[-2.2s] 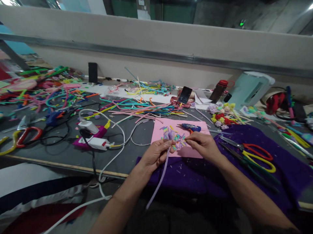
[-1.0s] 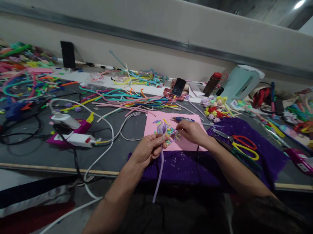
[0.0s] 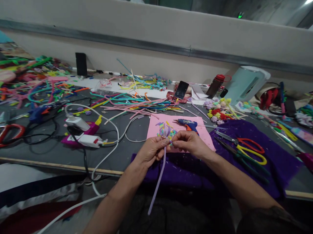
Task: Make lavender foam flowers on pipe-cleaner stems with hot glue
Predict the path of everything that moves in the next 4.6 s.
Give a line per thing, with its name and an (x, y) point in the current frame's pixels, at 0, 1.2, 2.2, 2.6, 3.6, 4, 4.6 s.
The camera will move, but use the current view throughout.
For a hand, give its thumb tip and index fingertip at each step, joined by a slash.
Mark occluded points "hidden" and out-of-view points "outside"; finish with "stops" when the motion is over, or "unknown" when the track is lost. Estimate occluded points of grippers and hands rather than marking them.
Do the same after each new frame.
blue hot glue gun: (188, 124) (188, 124) (188, 124) (188, 124) (188, 124) (188, 124) (198, 115)
left hand: (169, 140)/(169, 149) (170, 141)/(169, 148) (168, 142)/(168, 145) (168, 139)/(171, 142) (170, 141)/(170, 149) (170, 141)/(170, 147) (169, 141)/(169, 147)
right hand: (173, 144)/(174, 144) (172, 143)/(174, 145) (176, 145)/(175, 146) (178, 141)/(178, 143) (180, 138)/(181, 141) (191, 130)/(196, 134) (200, 123)/(198, 122)

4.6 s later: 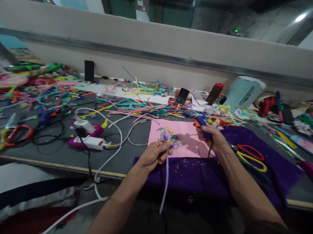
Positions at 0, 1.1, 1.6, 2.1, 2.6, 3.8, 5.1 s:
lavender flower on pipe-cleaner stem: (167, 153) (164, 152) (165, 152) (165, 152) (165, 152) (167, 153) (165, 160)
blue hot glue gun: (199, 120) (190, 136) (189, 138) (188, 138) (188, 140) (187, 130) (187, 130)
left hand: (171, 144)/(170, 150) (165, 139)/(166, 147) unknown
right hand: (200, 128)/(198, 127) (192, 150)/(188, 144) (191, 152)/(190, 150) (190, 152)/(190, 150) (191, 153)/(189, 149) (186, 141)/(185, 138) (184, 144)/(180, 144)

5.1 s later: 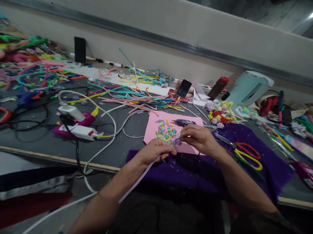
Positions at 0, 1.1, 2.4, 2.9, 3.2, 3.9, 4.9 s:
lavender flower on pipe-cleaner stem: (161, 155) (161, 156) (164, 142) (163, 146) (162, 146) (161, 143) (160, 143)
left hand: (174, 147)/(176, 155) (174, 148)/(176, 156) (162, 135)/(167, 133) (165, 136)/(165, 139) (165, 137)/(164, 140) (163, 134)/(161, 137) (163, 134)/(162, 140)
right hand: (183, 140)/(179, 140) (182, 142)/(179, 142) (163, 144)/(167, 153) (167, 144)/(171, 151) (182, 132)/(183, 137) (188, 132)/(188, 136) (172, 125)/(171, 126)

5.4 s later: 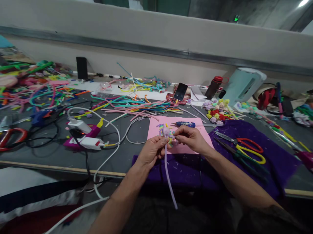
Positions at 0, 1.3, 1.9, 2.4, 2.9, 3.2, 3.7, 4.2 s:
blue hot glue gun: (186, 125) (186, 125) (186, 125) (186, 125) (188, 127) (193, 118) (194, 120) (189, 136)
small lavender petal piece: (173, 134) (172, 139) (173, 142) (175, 139) hidden hidden hidden hidden
left hand: (168, 139)/(168, 145) (169, 142)/(168, 147) (171, 144)/(169, 147) (170, 143)/(167, 147) (169, 142)/(166, 146) (165, 139)/(164, 143) (164, 139)/(163, 144) (163, 138)/(161, 142)
right hand: (176, 137)/(175, 137) (175, 141)/(176, 141) (178, 142)/(176, 145) (183, 134)/(179, 138) (191, 132)/(195, 134) (196, 124)/(195, 124) (194, 133)/(192, 124) (191, 150)/(187, 145)

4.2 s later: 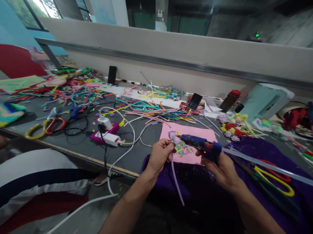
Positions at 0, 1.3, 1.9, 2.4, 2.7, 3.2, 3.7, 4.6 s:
lavender flower on pipe-cleaner stem: (172, 155) (172, 156) (172, 156) (172, 156) (173, 156) (174, 155) (175, 159) (175, 162)
blue hot glue gun: (203, 146) (199, 151) (197, 151) (198, 151) (197, 152) (208, 133) (203, 136) (203, 136)
left hand: (176, 144)/(173, 148) (177, 144)/(174, 148) (177, 144)/(175, 148) (177, 144)/(175, 149) (177, 144)/(174, 148) (179, 145)/(176, 149) (183, 150)/(179, 156) (185, 156)/(184, 162)
right hand: (204, 161)/(199, 154) (201, 163)/(196, 154) (201, 164)/(195, 154) (201, 163)/(197, 156) (201, 164)/(200, 162) (208, 138)/(207, 142) (200, 148)/(198, 145) (197, 150)/(194, 150)

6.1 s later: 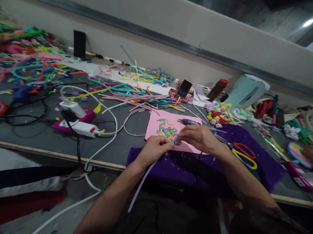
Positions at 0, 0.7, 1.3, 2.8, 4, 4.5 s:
lavender flower on pipe-cleaner stem: (162, 153) (165, 145) (168, 146) (153, 137) (178, 133) (180, 135)
small lavender petal piece: hidden hidden hidden (178, 138) (191, 126) (189, 126)
left hand: (174, 145)/(171, 150) (166, 133)/(166, 136) (165, 133)/(162, 135) (158, 130)/(159, 130) (183, 125)/(181, 128) (186, 126)/(184, 130)
right hand: (184, 139)/(177, 138) (166, 145)/(164, 149) (168, 142)/(171, 149) (181, 139)/(178, 140) (193, 128)/(191, 127) (192, 129)/(190, 128)

